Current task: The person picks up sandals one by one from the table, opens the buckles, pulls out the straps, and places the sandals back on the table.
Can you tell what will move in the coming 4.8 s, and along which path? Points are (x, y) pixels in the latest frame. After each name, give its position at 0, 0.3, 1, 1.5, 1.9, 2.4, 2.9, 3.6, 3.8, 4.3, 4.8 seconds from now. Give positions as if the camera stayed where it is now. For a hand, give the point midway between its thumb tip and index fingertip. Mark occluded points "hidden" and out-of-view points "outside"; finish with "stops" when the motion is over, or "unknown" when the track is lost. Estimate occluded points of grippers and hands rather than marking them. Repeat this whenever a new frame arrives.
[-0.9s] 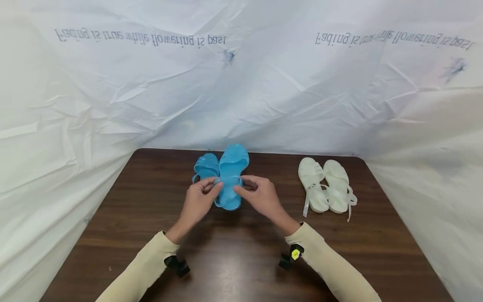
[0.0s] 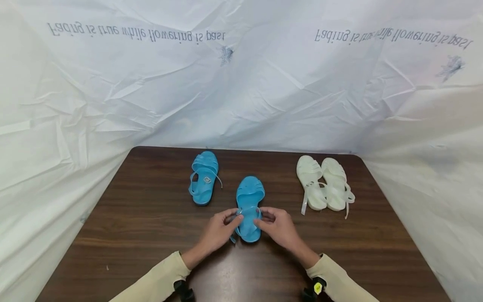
left hand: (243, 213) (245, 219) (243, 222) (241, 224) (239, 230) stops
right hand: (257, 216) (259, 222) (263, 221) (248, 218) (241, 224) (243, 227) stops

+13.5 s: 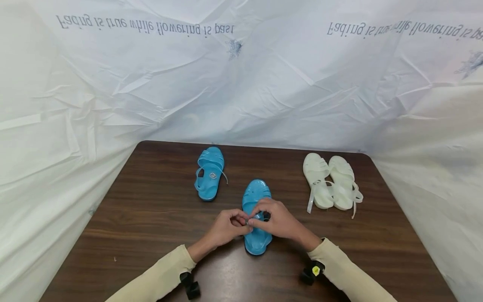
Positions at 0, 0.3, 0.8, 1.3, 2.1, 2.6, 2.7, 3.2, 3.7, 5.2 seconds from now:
left hand: (253, 226) (252, 228) (244, 219) (243, 223) (254, 229) (255, 227) (255, 227) (248, 224) stops
right hand: (250, 223) (256, 222) (249, 217) (243, 215) (258, 223) (255, 223) (255, 224) (264, 222) (260, 215) (261, 224)

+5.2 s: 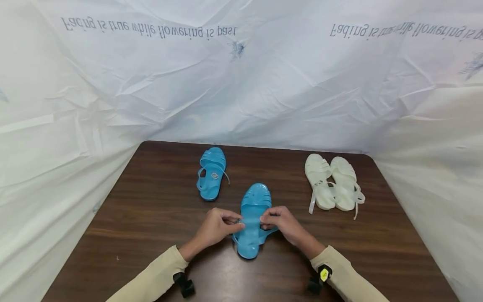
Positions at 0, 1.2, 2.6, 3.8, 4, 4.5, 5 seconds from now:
blue plastic sandal: (253, 220) (254, 221) (252, 219) (250, 216) (245, 208) (226, 182) (195, 162)
left hand: (247, 226) (230, 208) (243, 224) (241, 224) (237, 218) (217, 191) (183, 166)
right hand: (262, 224) (241, 212) (263, 230) (259, 226) (255, 220) (236, 193) (204, 169)

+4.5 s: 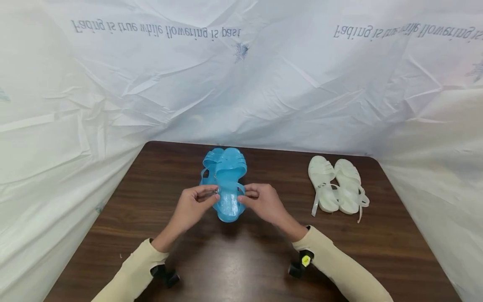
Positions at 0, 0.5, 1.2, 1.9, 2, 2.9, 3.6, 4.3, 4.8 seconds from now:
blue plastic sandal: (229, 185) (198, 164) (183, 167) (186, 172) (186, 172) (190, 173) stops
left hand: (220, 193) (186, 168) (167, 166) (171, 173) (172, 174) (176, 177) (181, 171) (268, 184) (316, 186)
right hand: (239, 195) (207, 171) (190, 171) (196, 166) (200, 165) (272, 170) (325, 173) (335, 184) (337, 187)

